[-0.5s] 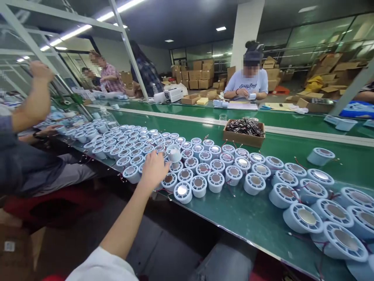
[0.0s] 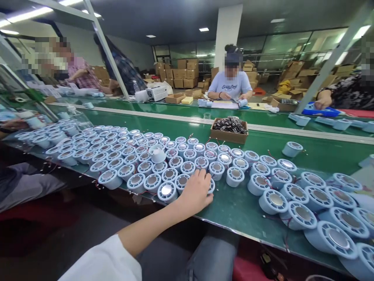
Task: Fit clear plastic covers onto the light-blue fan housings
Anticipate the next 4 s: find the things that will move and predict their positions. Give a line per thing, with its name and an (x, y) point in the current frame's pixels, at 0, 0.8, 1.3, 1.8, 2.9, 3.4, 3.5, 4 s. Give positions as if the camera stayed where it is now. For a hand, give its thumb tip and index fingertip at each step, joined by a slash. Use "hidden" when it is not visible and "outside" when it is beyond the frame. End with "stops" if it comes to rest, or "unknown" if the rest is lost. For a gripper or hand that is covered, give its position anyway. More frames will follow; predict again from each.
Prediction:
clear plastic cover: hidden (286, 266) outside outside outside outside outside outside
light-blue fan housing: (207, 185) (253, 274) (264, 270) outside outside outside outside outside
left hand: (212, 194)/(210, 186) (270, 267)/(265, 277) (278, 266)/(283, 278) outside/(309, 280) outside outside outside outside

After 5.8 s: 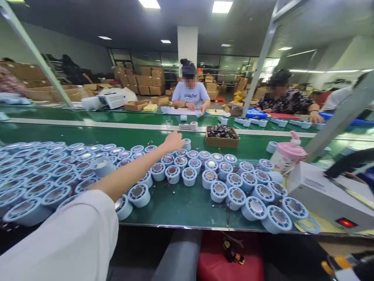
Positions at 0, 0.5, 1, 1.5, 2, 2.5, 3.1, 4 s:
clear plastic cover: hidden hidden outside (238, 280) (234, 278) outside outside outside
light-blue fan housing: (186, 144) (223, 148) stops
light-blue fan housing: (172, 173) (171, 183) (191, 251) (214, 258) (223, 268) outside outside outside
left hand: (191, 150)/(189, 147) (170, 190)/(177, 177) (202, 229)/(198, 243) outside/(226, 253) outside/(234, 253) outside/(241, 260) outside/(243, 266) outside/(244, 272)

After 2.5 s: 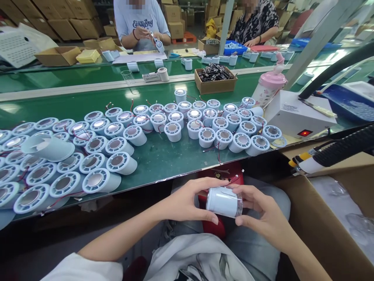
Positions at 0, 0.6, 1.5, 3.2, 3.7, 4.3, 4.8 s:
clear plastic cover: (231, 204) (234, 206) (236, 206) hidden hidden (232, 191) (235, 193)
light-blue fan housing: (223, 201) (225, 204) (226, 204) (156, 69) (165, 84) stops
light-blue fan housing: (173, 131) (173, 131) (173, 131) (173, 131) (171, 132) (207, 196) (201, 187)
left hand: (221, 228)/(230, 183) (220, 229)/(232, 186) (221, 227)/(233, 189) (180, 79)/(176, 80) (182, 141)/(171, 132) (217, 177)/(218, 187) (208, 169)/(212, 186)
right hand: (233, 216)/(231, 194) (239, 200)/(233, 194) (235, 186)/(227, 218) unknown

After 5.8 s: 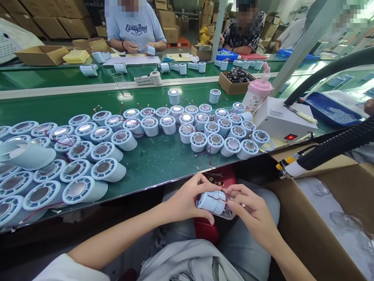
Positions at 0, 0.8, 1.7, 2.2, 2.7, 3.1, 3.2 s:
clear plastic cover: (227, 207) (229, 207) (229, 211) stops
light-blue fan housing: (212, 202) (219, 203) (221, 208) stops
left hand: (217, 229)/(221, 191) (220, 226)/(225, 186) (217, 236)/(229, 191) (216, 236)/(230, 193) (216, 236)/(232, 200) (220, 224)/(224, 190) (220, 227)/(226, 189)
right hand: (228, 202)/(230, 218) (231, 221)/(228, 202) (236, 207)/(229, 197) (234, 193)/(223, 201) (230, 191)/(227, 231) (236, 220)/(231, 209) (231, 226)/(228, 206)

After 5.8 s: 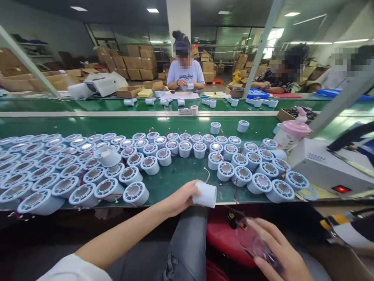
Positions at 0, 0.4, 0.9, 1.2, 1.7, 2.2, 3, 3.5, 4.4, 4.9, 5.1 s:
clear plastic cover: (254, 240) (251, 235) (253, 245) (253, 241) (259, 252) (261, 254) (262, 256) (265, 265) (280, 271) (284, 279) (283, 279)
light-blue fan housing: (205, 194) (233, 227) (245, 234) (247, 232) (254, 241) (256, 244) (258, 243) (259, 248) (257, 244) (258, 248) (256, 249)
left hand: (203, 194)/(207, 189) (239, 229)/(240, 229) (242, 268)/(255, 226) (244, 254)/(250, 220) (242, 277)/(261, 229) (239, 277)/(262, 231) (242, 280)/(259, 220) outside/(263, 233) (248, 276)/(261, 252) outside/(263, 259) outside/(258, 279)
right hand: (256, 257)/(247, 228) (246, 244)/(239, 234) (255, 236)/(270, 258) (253, 261)/(250, 238) (262, 264)/(259, 241) (270, 249)/(260, 238) (272, 245)/(262, 244) (274, 258)/(264, 250) (290, 250)/(276, 252) (292, 256)/(278, 259) (291, 256)/(276, 261)

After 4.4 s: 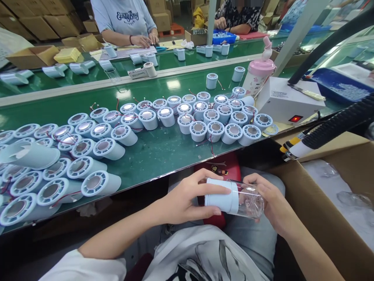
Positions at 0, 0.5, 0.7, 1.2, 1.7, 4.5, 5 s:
left hand: (222, 217)/(231, 195) (222, 230)/(233, 200) (220, 224)/(230, 216) (220, 226)/(230, 210) (218, 228)/(228, 217) outside (117, 188)/(89, 194)
right hand: (254, 183)/(244, 188) (256, 187)/(246, 193) (255, 187)/(245, 194) (254, 188)/(244, 195) (253, 191)/(243, 196) unknown

